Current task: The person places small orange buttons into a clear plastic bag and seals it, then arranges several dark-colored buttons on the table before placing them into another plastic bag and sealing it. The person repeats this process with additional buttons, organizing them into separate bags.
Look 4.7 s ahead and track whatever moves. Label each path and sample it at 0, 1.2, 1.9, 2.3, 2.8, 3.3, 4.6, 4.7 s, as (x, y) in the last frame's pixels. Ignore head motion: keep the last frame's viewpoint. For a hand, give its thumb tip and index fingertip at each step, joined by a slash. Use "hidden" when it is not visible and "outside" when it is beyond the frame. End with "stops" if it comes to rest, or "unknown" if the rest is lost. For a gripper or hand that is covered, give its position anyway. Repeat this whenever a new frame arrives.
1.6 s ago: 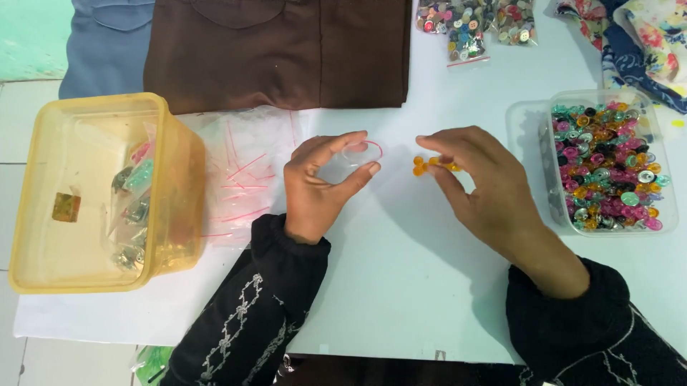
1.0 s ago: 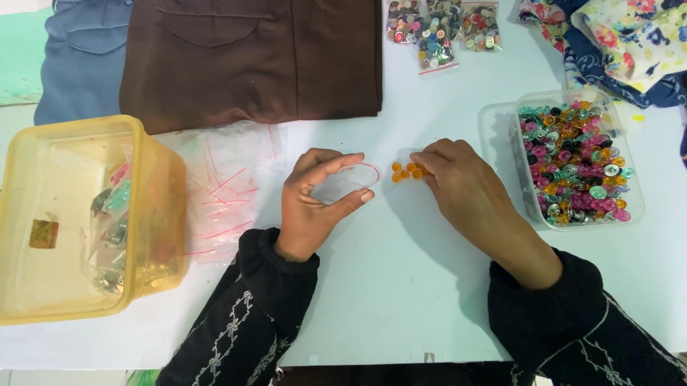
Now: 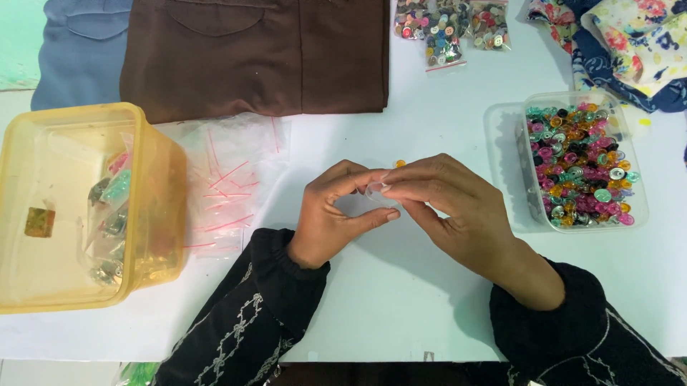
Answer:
small clear zip bag: (372, 197) (359, 176) (375, 204) (376, 195) (360, 175) stops
left hand: (394, 212)/(389, 172) (366, 180)/(358, 146) (402, 219)/(393, 178) (396, 211)/(388, 171) (369, 182)/(360, 149) (377, 190)/(364, 149) (371, 184)/(363, 152) (377, 189)/(364, 150)
right hand: (398, 191)/(383, 191) (430, 170)/(415, 158) (399, 198)/(388, 204) (408, 190)/(392, 193) (428, 183)/(395, 172) (418, 170)/(411, 169) (407, 194)/(388, 188) (404, 191)/(396, 190)

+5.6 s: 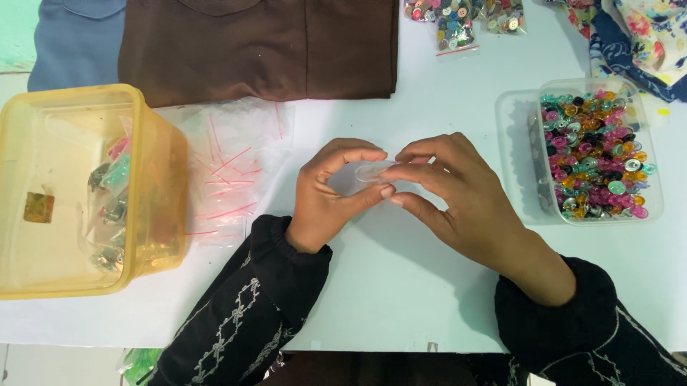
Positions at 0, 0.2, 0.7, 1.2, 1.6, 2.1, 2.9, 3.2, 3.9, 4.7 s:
small clear zip bag: (368, 177) (372, 179) (377, 191) (377, 186) (378, 188) (378, 188) (364, 159) (370, 161) (399, 167) (391, 184)
small orange buttons: hidden hidden (364, 213) (370, 201) (369, 200) (371, 200) (361, 137) (366, 158) (407, 177) (387, 201)
left hand: (392, 185)/(382, 158) (392, 190)/(382, 168) (384, 181)/(388, 160) (385, 179)/(382, 175) (380, 175)/(378, 181) (382, 174)/(379, 181) (356, 149)/(370, 164) (366, 158)/(376, 174) (402, 189)/(398, 173) (389, 172)/(391, 162)
right hand: (395, 195)/(387, 173) (396, 199)/(385, 182) (413, 178)/(405, 178) (403, 177)/(399, 173) (399, 182)/(400, 186) (399, 181)/(403, 188) (390, 179)/(392, 181) (399, 178)/(408, 149) (428, 145)/(426, 147) (399, 189)/(398, 185)

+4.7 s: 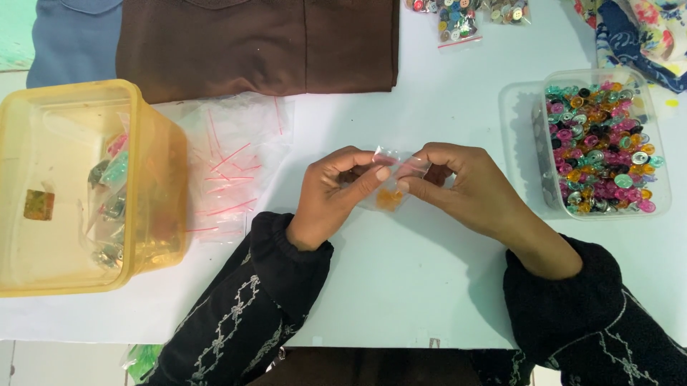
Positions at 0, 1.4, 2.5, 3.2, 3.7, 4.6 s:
small clear zip bag: (393, 180) (393, 189) (401, 185) (405, 153) (389, 155) (391, 157)
small orange buttons: (389, 198) (396, 207) (409, 205) (432, 167) (410, 174) (381, 173)
left hand: (391, 169)/(393, 158) (392, 176)/(394, 166) (398, 183)/(394, 169) (376, 161)/(378, 161) (376, 162)/(375, 138) (364, 168)/(383, 155)
right hand: (401, 185)/(400, 181) (408, 188)/(411, 184) (411, 176)/(413, 176) (438, 145)/(434, 124) (416, 163)/(414, 140) (394, 189)/(389, 177)

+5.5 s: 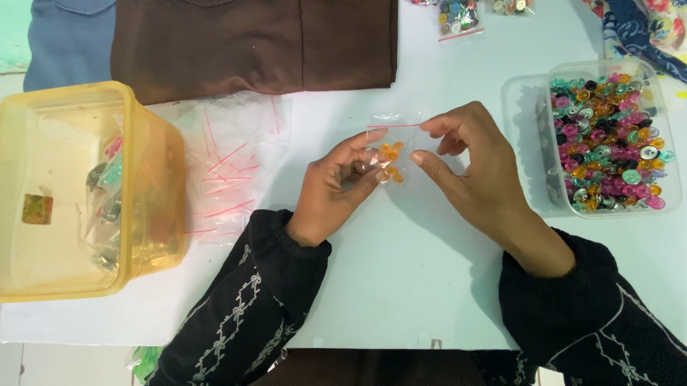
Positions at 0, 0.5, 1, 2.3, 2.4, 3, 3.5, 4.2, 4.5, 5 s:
small clear zip bag: (392, 148) (403, 158) (395, 170) (393, 163) (391, 164) (29, 197) (94, 186) hidden hidden hidden
small orange buttons: (390, 162) (398, 182) (395, 189) (390, 187) (388, 189) (237, 179) (82, 169) hidden hidden hidden
left hand: (382, 174)/(381, 133) (393, 183)/(389, 149) (390, 174)/(388, 157) (383, 186)/(382, 152) (377, 190)/(380, 156) (19, 193)/outside (122, 208)/(121, 191) (439, 200)/(461, 157) (579, 119)/(617, 111) (588, 121)/(604, 110)
right hand: (415, 152)/(426, 128) (399, 176)/(403, 164) (397, 176)/(396, 177) (411, 153)/(404, 151) (415, 149)/(411, 149) (59, 191)/(63, 183) (105, 242)/(79, 208) (500, 198)/(486, 169) (684, 168)/(659, 145) (623, 158)/(623, 142)

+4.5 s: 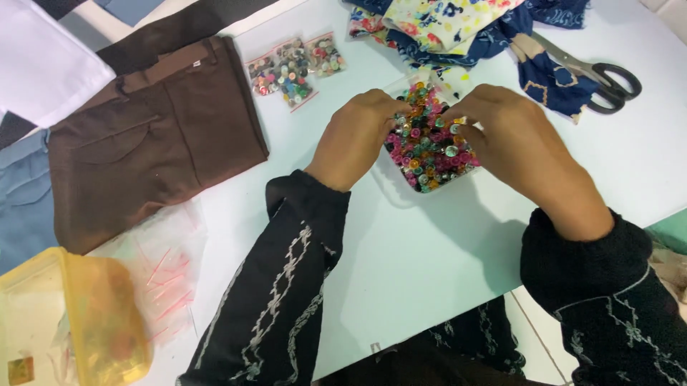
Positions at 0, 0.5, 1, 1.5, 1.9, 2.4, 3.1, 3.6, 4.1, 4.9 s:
left hand: (390, 124)/(409, 109) (411, 118)/(417, 107) (431, 132)/(421, 122) (414, 121)/(425, 106) (407, 125)/(420, 111) (344, 162)/(355, 153) (297, 178)/(309, 164) (412, 164)/(423, 157) (427, 146)/(434, 149) (419, 139)/(427, 135)
right hand: (470, 127)/(445, 120) (443, 134)/(436, 123) (443, 151)/(433, 142) (432, 142)/(422, 135) (433, 143)/(424, 133) (389, 156)/(384, 154) (345, 176)/(331, 176) (453, 142)/(434, 134) (445, 133)/(434, 130) (441, 157)/(435, 156)

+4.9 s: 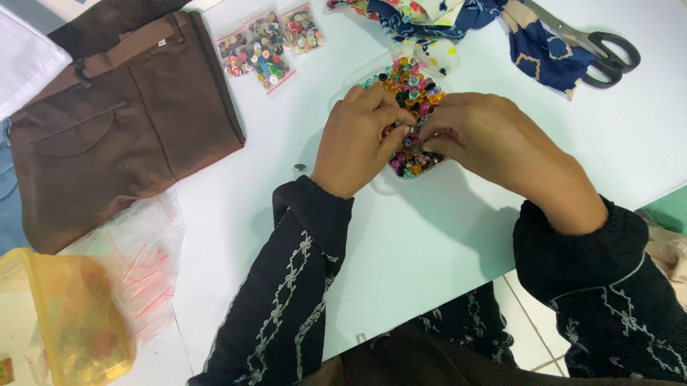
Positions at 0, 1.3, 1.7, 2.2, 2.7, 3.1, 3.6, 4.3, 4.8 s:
black round button: (290, 186) (290, 186) (290, 186) (285, 202) (267, 204) (275, 206) (285, 208) stops
black round button: (308, 184) (308, 184) (308, 184) (286, 203) (260, 216) (260, 216) (260, 216) (260, 216) hidden
black round button: (299, 167) (299, 167) (289, 181) (276, 196) stops
black round button: hidden (291, 168) (292, 176) (292, 186) (292, 195) stops
left hand: (404, 128)/(412, 122) (270, 182)/(271, 173) (301, 204)/(287, 167) (290, 207)/(282, 186) (277, 202)/(274, 194) (279, 206)/(276, 206) (284, 214)/(279, 212) (282, 208)/(278, 190) (276, 209)/(275, 207)
right hand: (428, 146)/(421, 145) (307, 169)/(305, 165) (294, 187)/(278, 181) (303, 195)/(293, 191) (298, 198)/(292, 186) (296, 197)/(295, 191) (292, 193)/(296, 196) (304, 207)/(292, 188) (297, 204)/(302, 203)

